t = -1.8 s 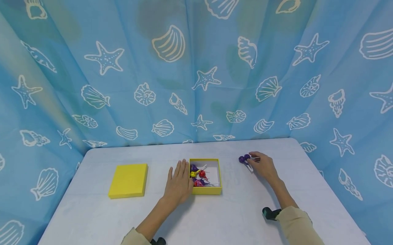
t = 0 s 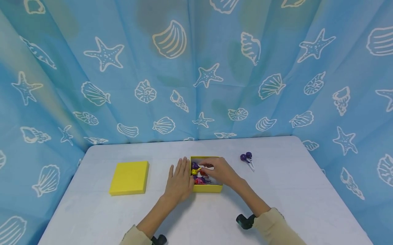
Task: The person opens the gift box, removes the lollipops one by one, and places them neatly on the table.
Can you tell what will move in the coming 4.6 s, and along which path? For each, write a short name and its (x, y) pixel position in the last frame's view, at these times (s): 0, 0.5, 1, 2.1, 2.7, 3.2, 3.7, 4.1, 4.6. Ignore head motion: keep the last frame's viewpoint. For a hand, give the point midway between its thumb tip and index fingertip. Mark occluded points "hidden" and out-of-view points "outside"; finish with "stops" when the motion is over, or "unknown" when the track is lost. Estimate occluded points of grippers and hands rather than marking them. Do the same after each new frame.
purple lollipop: (195, 166) (195, 166) (194, 165) (195, 166) (195, 166) (195, 164) (199, 155) (206, 151) (222, 149)
right hand: (203, 165) (199, 162) (196, 162) (197, 164) (197, 166) (197, 162) (201, 155) (207, 150) (223, 148)

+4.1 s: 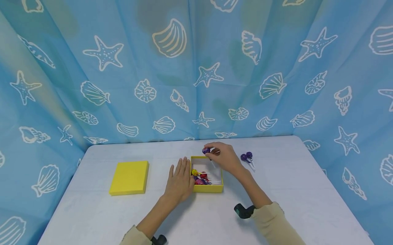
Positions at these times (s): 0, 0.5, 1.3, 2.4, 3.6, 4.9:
purple lollipop: (206, 151) (222, 149) (250, 148) (256, 156) stops
right hand: (208, 150) (223, 148) (250, 147) (258, 152) (258, 151) (214, 154)

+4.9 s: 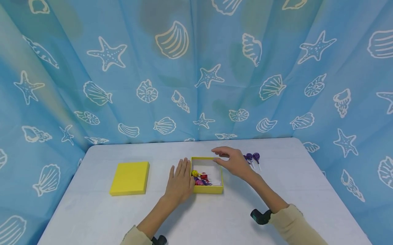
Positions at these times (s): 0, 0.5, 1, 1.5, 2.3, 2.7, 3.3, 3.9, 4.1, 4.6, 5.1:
yellow lollipop: (195, 174) (195, 174) (195, 174) (195, 174) (196, 172) (196, 171) (202, 160) (225, 147) (231, 145) (250, 143) (263, 147)
right hand: (215, 155) (204, 166) (198, 168) (197, 170) (198, 170) (197, 169) (205, 160) (226, 148) (232, 146) (250, 142) (263, 146)

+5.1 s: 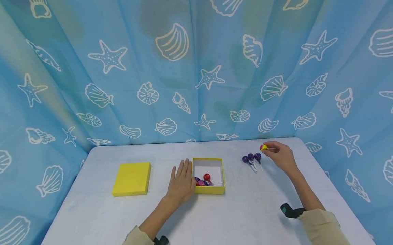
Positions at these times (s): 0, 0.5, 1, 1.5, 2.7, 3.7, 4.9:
yellow lollipop: (264, 148) (267, 155) (265, 157) (265, 155) (267, 156) hidden (267, 156)
right hand: (264, 146) (267, 153) (267, 155) (266, 154) (267, 154) (244, 150) (209, 170)

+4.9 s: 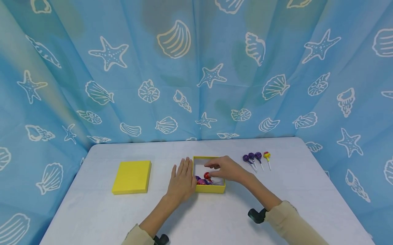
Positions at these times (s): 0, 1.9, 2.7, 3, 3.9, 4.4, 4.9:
red lollipop: (208, 176) (204, 167) (238, 152) (256, 150) (277, 157) (273, 155) (272, 155)
right hand: (209, 169) (205, 165) (238, 151) (257, 149) (278, 154) (275, 153) (273, 153)

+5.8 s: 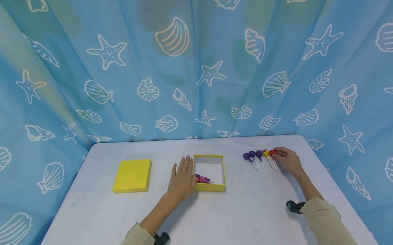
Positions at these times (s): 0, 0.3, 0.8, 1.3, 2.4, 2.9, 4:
pink lollipop: (202, 180) (202, 180) (202, 180) (202, 180) (202, 180) (203, 179) (206, 160)
right hand: (274, 150) (274, 150) (276, 146) (246, 147) (204, 174) (203, 178) (207, 160)

